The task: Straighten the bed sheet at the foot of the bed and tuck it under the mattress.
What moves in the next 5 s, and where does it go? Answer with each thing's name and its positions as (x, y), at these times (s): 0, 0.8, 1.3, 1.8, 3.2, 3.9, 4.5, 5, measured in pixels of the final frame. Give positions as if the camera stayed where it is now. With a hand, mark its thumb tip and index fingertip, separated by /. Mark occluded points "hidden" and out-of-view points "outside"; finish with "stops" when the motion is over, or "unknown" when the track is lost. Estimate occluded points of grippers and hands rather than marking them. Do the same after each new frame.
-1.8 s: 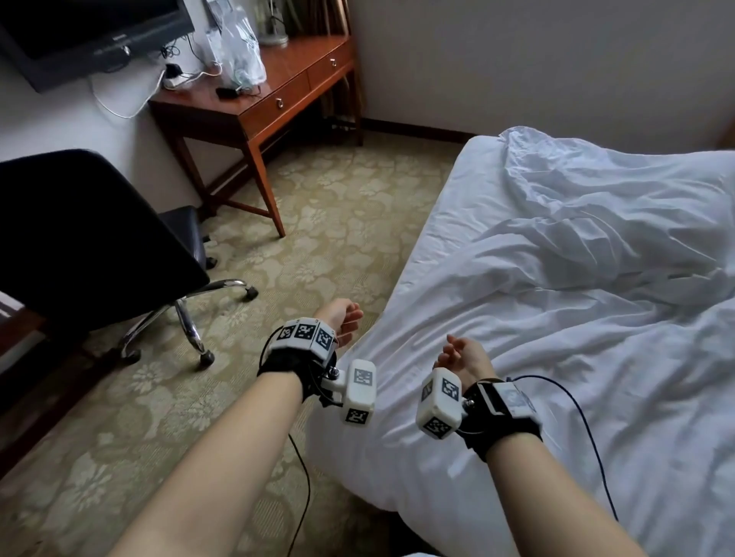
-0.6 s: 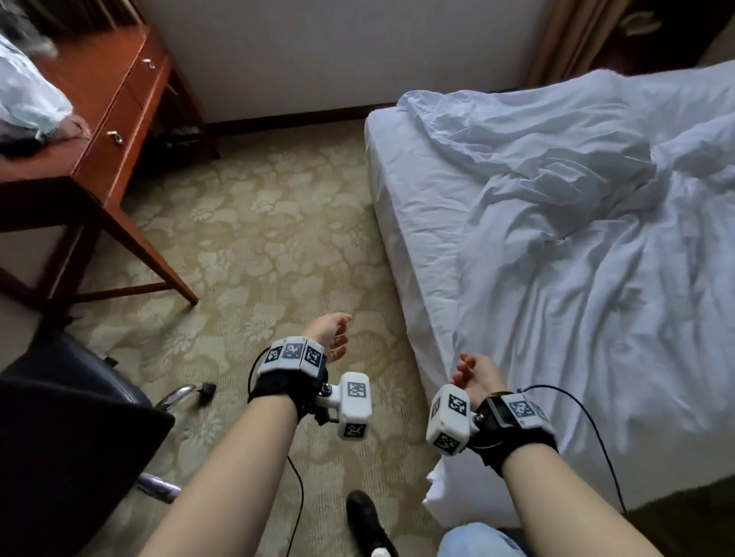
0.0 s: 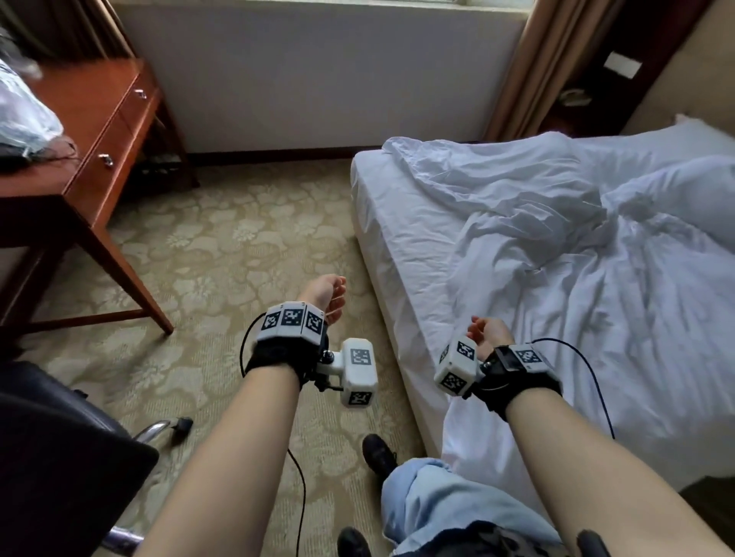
white duvet: (597, 258) (597, 258) (597, 258) (597, 258) (597, 258) (511, 130) (493, 155) (479, 119)
left hand: (339, 282)/(346, 280) (402, 235)/(410, 233) (469, 190)/(474, 189) (453, 176)/(456, 173) (384, 105)/(386, 102) (411, 122)/(410, 125) (404, 147)/(405, 150) (419, 90)/(423, 93)
right hand: (476, 330)/(472, 320) (486, 303)/(485, 291) (513, 254)/(514, 243) (493, 233)/(493, 223) (425, 133)/(423, 126) (446, 130)/(444, 126) (431, 152)/(432, 151) (423, 135)/(413, 143)

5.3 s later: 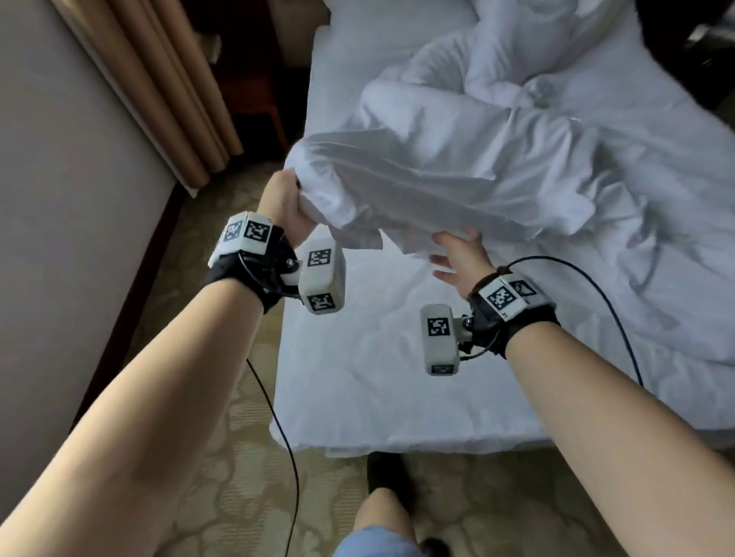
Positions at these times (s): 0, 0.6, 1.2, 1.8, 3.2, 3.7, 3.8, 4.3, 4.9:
white duvet: (486, 164) (489, 136) (494, 127) (500, 154) (512, 121) (489, 99) (478, 102) (516, 130) (517, 105)
right hand: (432, 234)/(451, 227) (447, 217)/(454, 213) (494, 175)/(492, 174) (541, 216)/(574, 177) (464, 171)/(472, 172) (468, 120)/(473, 114) (432, 137)/(444, 126) (427, 226)/(423, 222) (497, 103)/(491, 97)

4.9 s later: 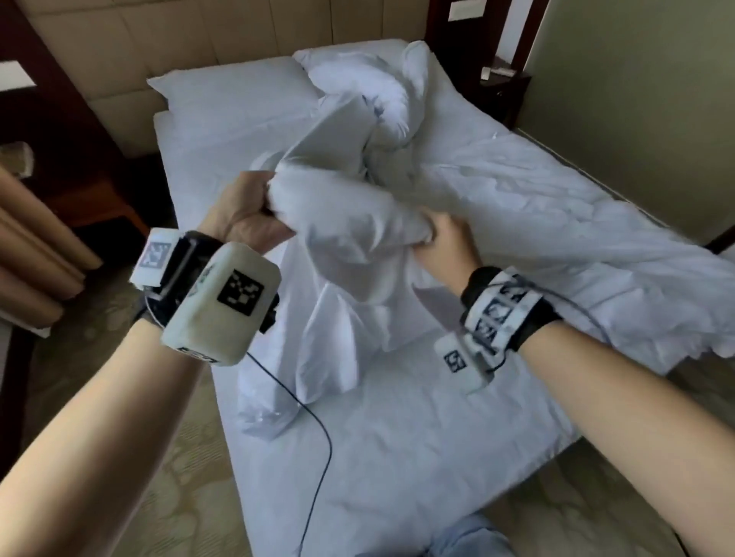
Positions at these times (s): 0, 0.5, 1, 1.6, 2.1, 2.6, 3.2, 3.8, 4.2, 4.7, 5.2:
white duvet: (425, 224) (440, 266) (505, 349) (545, 333) (512, 338) (494, 342) (441, 341) (423, 353) (417, 411) (377, 426) (352, 434)
left hand: (307, 190)/(331, 172) (268, 325)/(285, 330) (378, 462)/(359, 447) (461, 436)/(474, 445) unknown
right hand: (412, 235)/(404, 227) (437, 353)/(434, 363) (546, 429)/(524, 406) outside (577, 476)/(564, 463) (499, 496)/(509, 501) (460, 477)/(469, 490) (440, 519)/(447, 527) outside outside outside

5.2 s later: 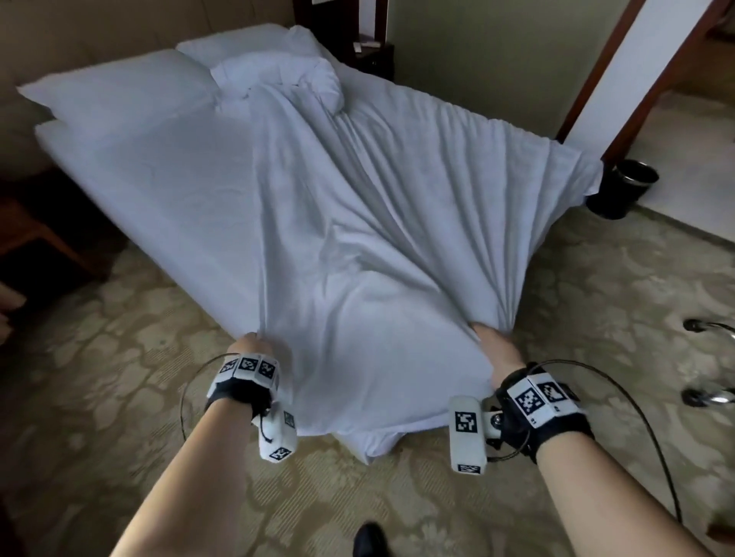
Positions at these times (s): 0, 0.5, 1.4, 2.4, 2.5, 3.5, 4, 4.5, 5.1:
white duvet: (396, 230) (406, 221) (401, 208) (406, 267) (400, 276) (383, 328) (394, 334) (406, 341) (435, 338)
left hand: (262, 344)/(261, 346) (311, 319)/(311, 322) (310, 356)/(312, 360) (376, 367)/(333, 390) (385, 372)/(335, 385) (262, 449)/(265, 449) unknown
right hand: (463, 325)/(466, 333) (443, 331)/(464, 328) (423, 203)/(422, 212) (426, 391)/(411, 393) (449, 379)/(432, 376) (393, 392)/(381, 401) unknown

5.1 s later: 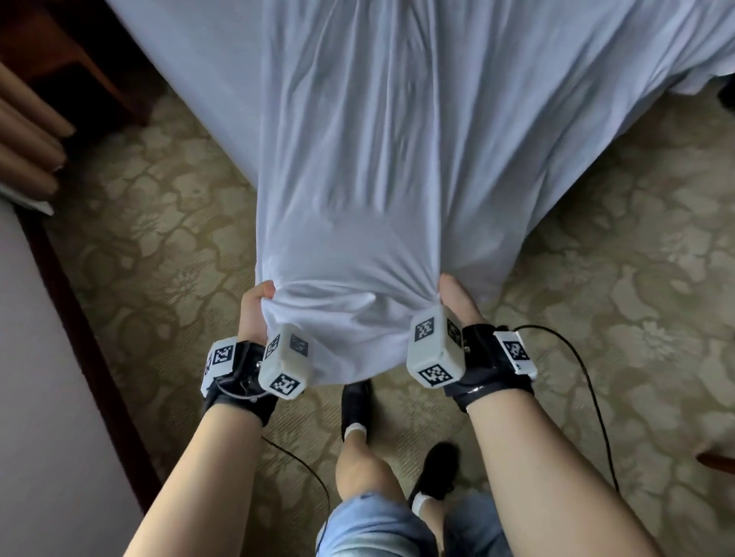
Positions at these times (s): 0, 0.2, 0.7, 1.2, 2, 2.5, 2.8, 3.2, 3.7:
white duvet: (425, 132) (404, 155) (415, 96) stops
left hand: (290, 294)/(281, 297) (295, 326)/(273, 330) (298, 325)/(304, 327) (425, 271)/(437, 270) (562, 160)/(582, 152) (644, 97)/(668, 84) (685, 89)/(709, 76) outside (696, 53)/(675, 78)
right hand: (432, 279)/(426, 288) (427, 299)/(418, 307) (461, 329)/(453, 329) (559, 309)/(550, 305) (697, 170)/(697, 166) outside outside outside outside/(727, 53)

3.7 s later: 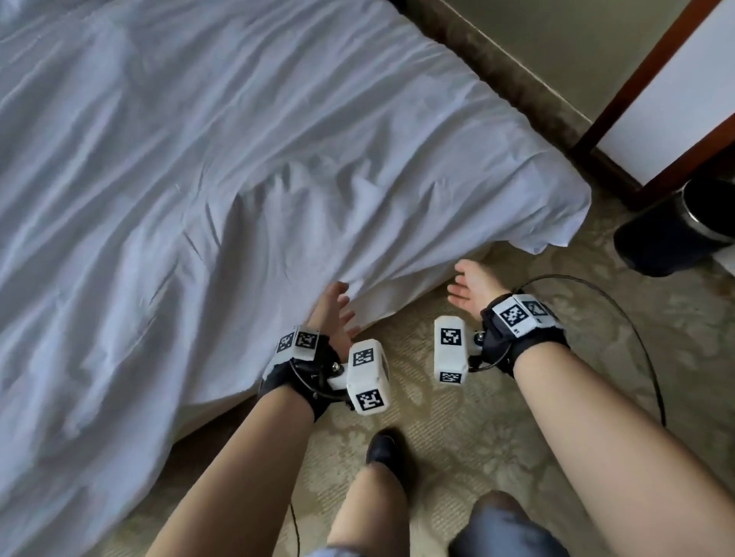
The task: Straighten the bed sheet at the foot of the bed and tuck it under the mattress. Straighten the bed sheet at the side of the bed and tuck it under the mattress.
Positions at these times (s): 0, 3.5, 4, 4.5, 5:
white duvet: (218, 184) (231, 201) (238, 187) (244, 174) (277, 224)
white bed sheet: (396, 296) (396, 296) (359, 242) (383, 263) (420, 342)
left hand: (353, 286)/(358, 301) (371, 159)/(380, 171) unknown
right hand: (455, 266)/(453, 269) (444, 228)/(440, 234) (404, 194)/(395, 187) (439, 242)/(434, 236) (451, 274)/(439, 269)

